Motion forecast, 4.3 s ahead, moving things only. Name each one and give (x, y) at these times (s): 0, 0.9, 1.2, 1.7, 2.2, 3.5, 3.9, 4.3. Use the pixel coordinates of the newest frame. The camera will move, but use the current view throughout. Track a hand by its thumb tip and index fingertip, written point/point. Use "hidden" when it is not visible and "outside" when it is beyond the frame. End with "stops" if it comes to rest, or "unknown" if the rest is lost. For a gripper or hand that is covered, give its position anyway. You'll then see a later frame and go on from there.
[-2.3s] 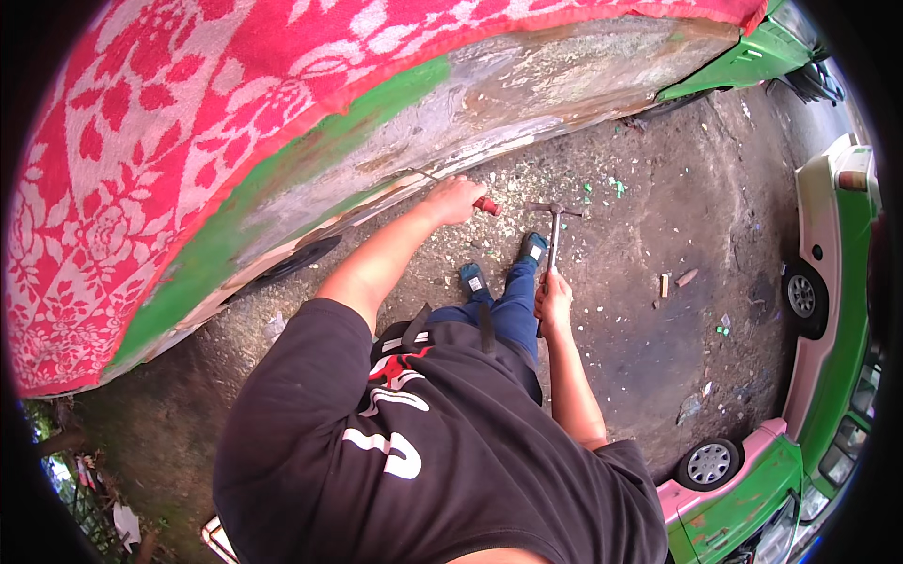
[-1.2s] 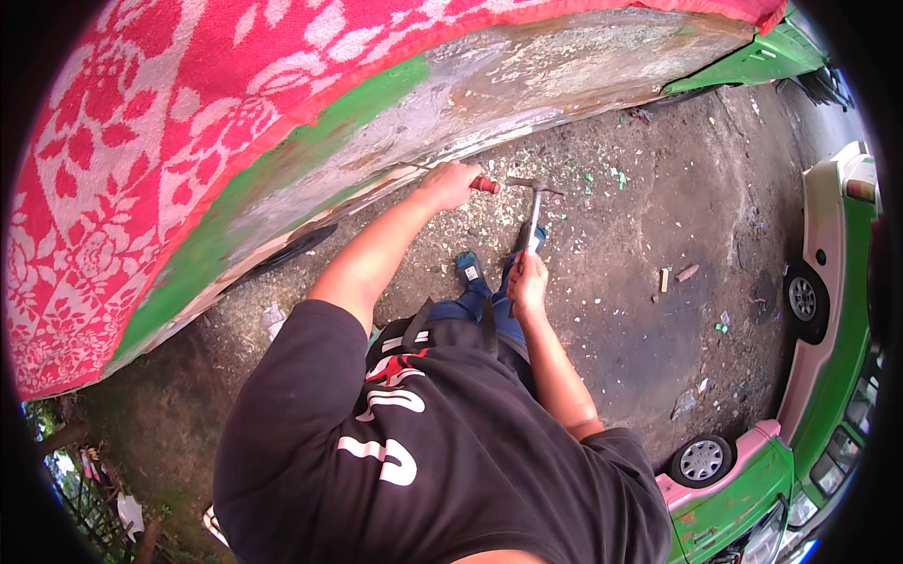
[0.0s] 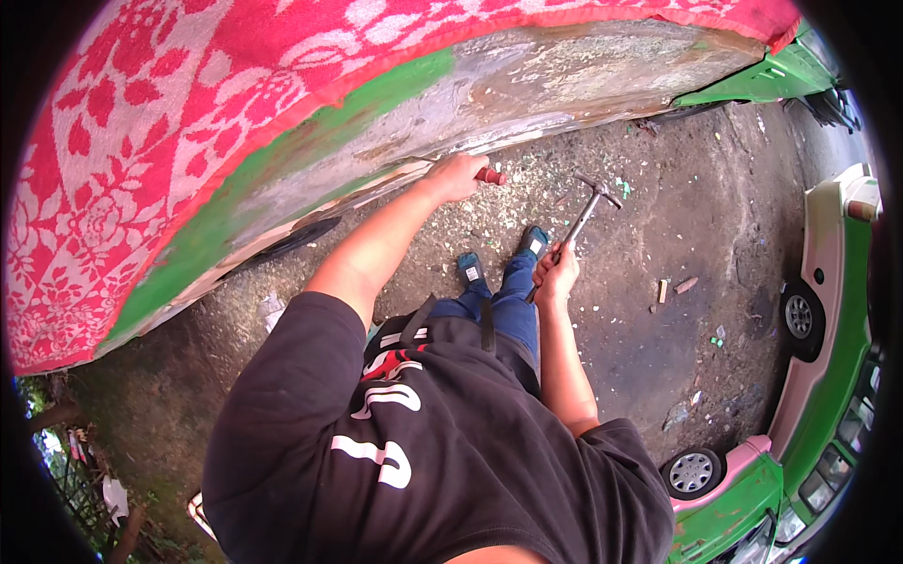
red-handled screwdriver: (463, 171) (430, 184) (462, 185) (461, 185) (458, 173) (465, 174) (464, 173) (461, 180)
metal hammer: (577, 228) (560, 236) (568, 232) (576, 242) (537, 241) (554, 239) (532, 231) (528, 221)
left hand: (474, 182)/(480, 177) (438, 193)/(445, 187) (469, 198)/(473, 195) (469, 196)/(476, 193) (470, 182)/(473, 176) stops
right hand: (574, 243)/(557, 251) (554, 251)/(537, 260) (566, 250)/(551, 263) (571, 261)/(556, 272) (530, 263)/(517, 276) (536, 254)/(524, 267) (535, 254)/(523, 268) (526, 246)/(516, 262)

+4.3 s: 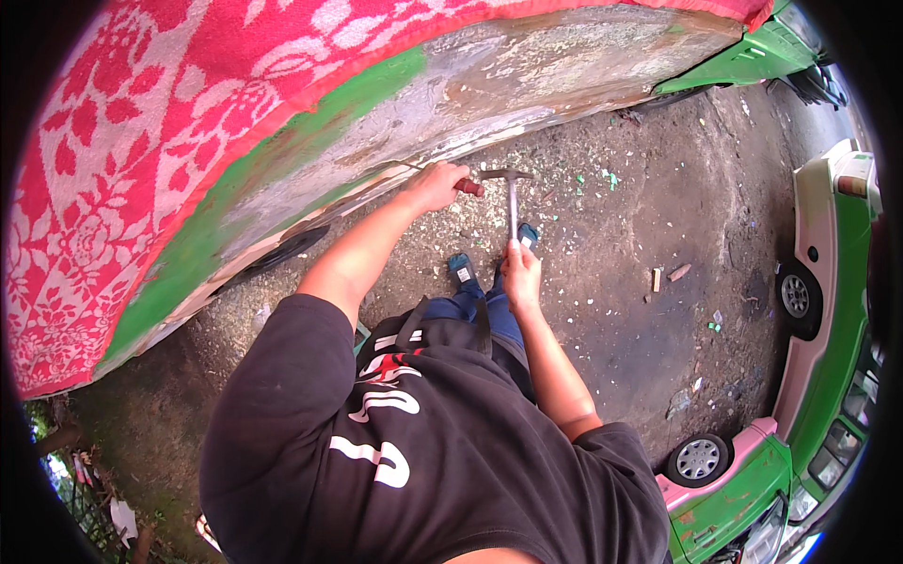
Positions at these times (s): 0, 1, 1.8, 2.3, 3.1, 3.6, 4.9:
red-handled screwdriver: (444, 179) (440, 175) (420, 185) (406, 206) (406, 196) stops
metal hammer: (514, 216) (522, 227) (549, 228) (563, 212) (554, 163) (545, 162) (501, 188)
left hand: (454, 186)/(458, 181) (454, 188)/(454, 180) (433, 199)/(433, 189) (418, 212)/(417, 200) (409, 204)/(410, 190) (410, 199)/(411, 186) (408, 200)/(409, 193)
right hand: (513, 241)/(504, 258) (522, 249)/(511, 266) (553, 253)/(546, 274) (569, 238)/(563, 261) (571, 186)/(573, 212) (567, 189)/(572, 213) (526, 213)/(532, 209)

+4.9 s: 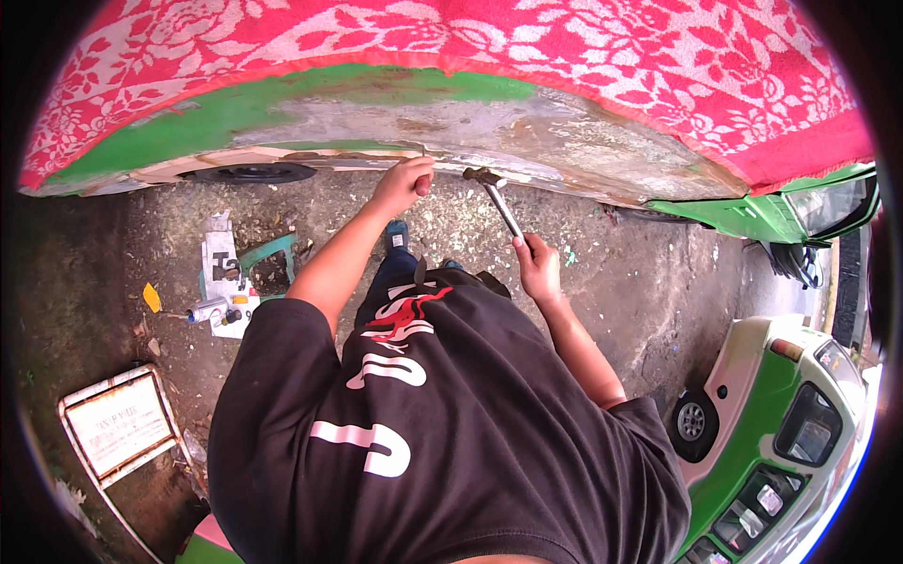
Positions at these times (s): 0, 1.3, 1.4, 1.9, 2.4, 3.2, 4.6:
metal hammer: (505, 213) (507, 227) (504, 229) (502, 231) (499, 227) (474, 221) (477, 229)
right hand: (515, 241)/(519, 240) (514, 252)/(517, 254) (513, 255)/(516, 257) (510, 254)/(511, 258) (508, 253)/(510, 256) (483, 246)/(484, 241) (489, 254)/(494, 246)

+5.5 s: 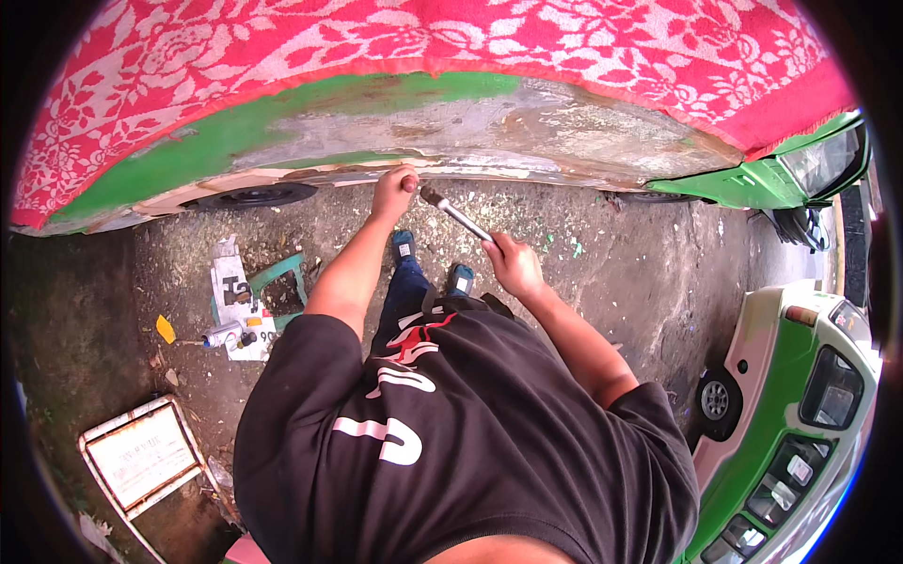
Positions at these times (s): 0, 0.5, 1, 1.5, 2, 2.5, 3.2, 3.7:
red-handled screwdriver: (408, 180) (421, 187) (432, 181) (427, 181) (426, 186) (426, 177) (405, 185) (407, 171)
metal hammer: (468, 224) (485, 232) (487, 226) (499, 234) (486, 222) (488, 201) (505, 184) (500, 171)
left hand: (412, 183)/(416, 178) (425, 190)/(431, 183) (435, 188)/(438, 182) (427, 185)/(435, 178) (429, 192)/(434, 185) (429, 181)/(434, 172) (411, 185)/(412, 180) (414, 175)/(417, 170)
right hand: (485, 244)/(492, 242) (499, 255)/(504, 253) (503, 248)/(507, 247) (508, 253)/(513, 252) (502, 244)/(508, 242) (505, 224)/(512, 224) (517, 208)/(524, 216) (517, 194)/(523, 196)

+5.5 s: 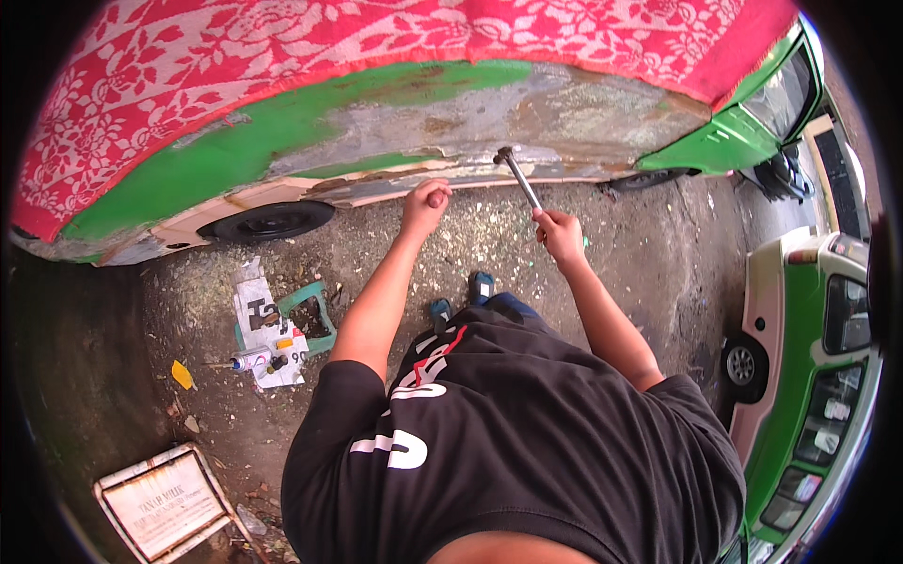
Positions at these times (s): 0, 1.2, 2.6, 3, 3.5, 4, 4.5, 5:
red-handled screwdriver: (437, 196) (454, 184) (476, 185) (474, 191) (484, 180) stops
metal hammer: (523, 185) (548, 196) (543, 240) (541, 263) (538, 238) (554, 241) (530, 230) (522, 223)
left hand: (448, 198)/(449, 193) (454, 189)/(461, 179) (480, 191)/(485, 192) (476, 198)/(482, 197) (489, 190)/(490, 184) stops
right hand: (537, 211)/(536, 224) (563, 214)/(564, 224) (546, 259)/(539, 265) (541, 279)/(535, 283) (539, 256)/(531, 258) (535, 250)/(541, 245) (522, 245)/(528, 240) (517, 240)/(523, 235)

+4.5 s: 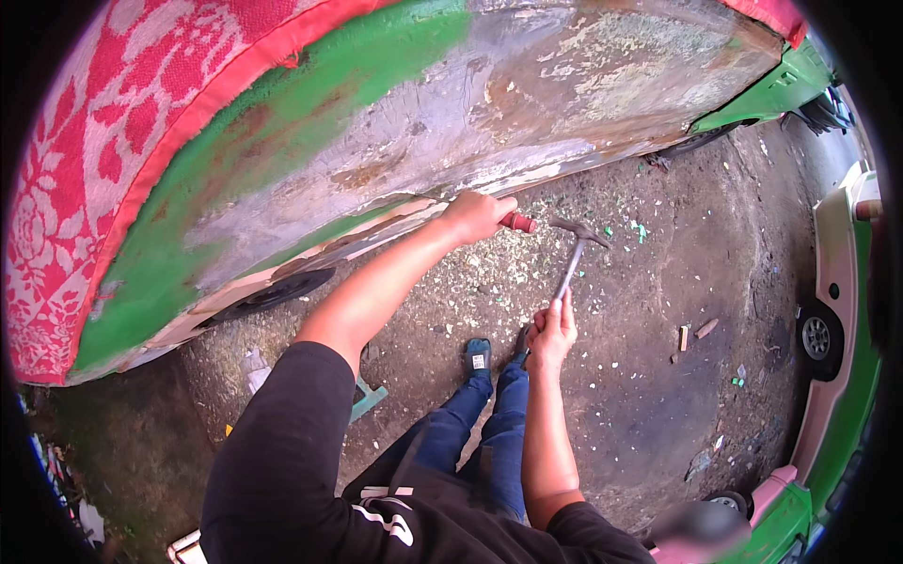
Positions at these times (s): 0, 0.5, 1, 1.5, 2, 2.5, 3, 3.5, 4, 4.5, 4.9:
red-handled screwdriver: (490, 214) (487, 206) (489, 224) (488, 216) (488, 221) (489, 212) (492, 210) (489, 209) (488, 204) (479, 212) (443, 248)
metal hammer: (567, 275) (554, 267) (602, 291) (611, 299) (548, 266) (593, 289) (557, 273) (584, 275) (576, 270) (564, 269) (579, 295)
left hand: (501, 222)/(502, 212) (498, 216)/(498, 205) (498, 229)/(506, 227) (494, 222)/(502, 217) (496, 226)/(501, 221) (494, 220)/(500, 213) (496, 217)/(501, 209) (496, 217)/(501, 208) (497, 212)/(498, 202) (491, 220)/(494, 211) (472, 269)/(459, 256)
right hand: (558, 302)/(566, 287) (550, 298)/(559, 282) (590, 314)/(597, 298) (588, 317)/(596, 305) (552, 296)/(555, 282) (580, 309)/(585, 298) (557, 303)/(561, 290) (573, 301)/(577, 287) (563, 298)/(569, 283) (556, 299)/(561, 283) (575, 319)/(577, 301)

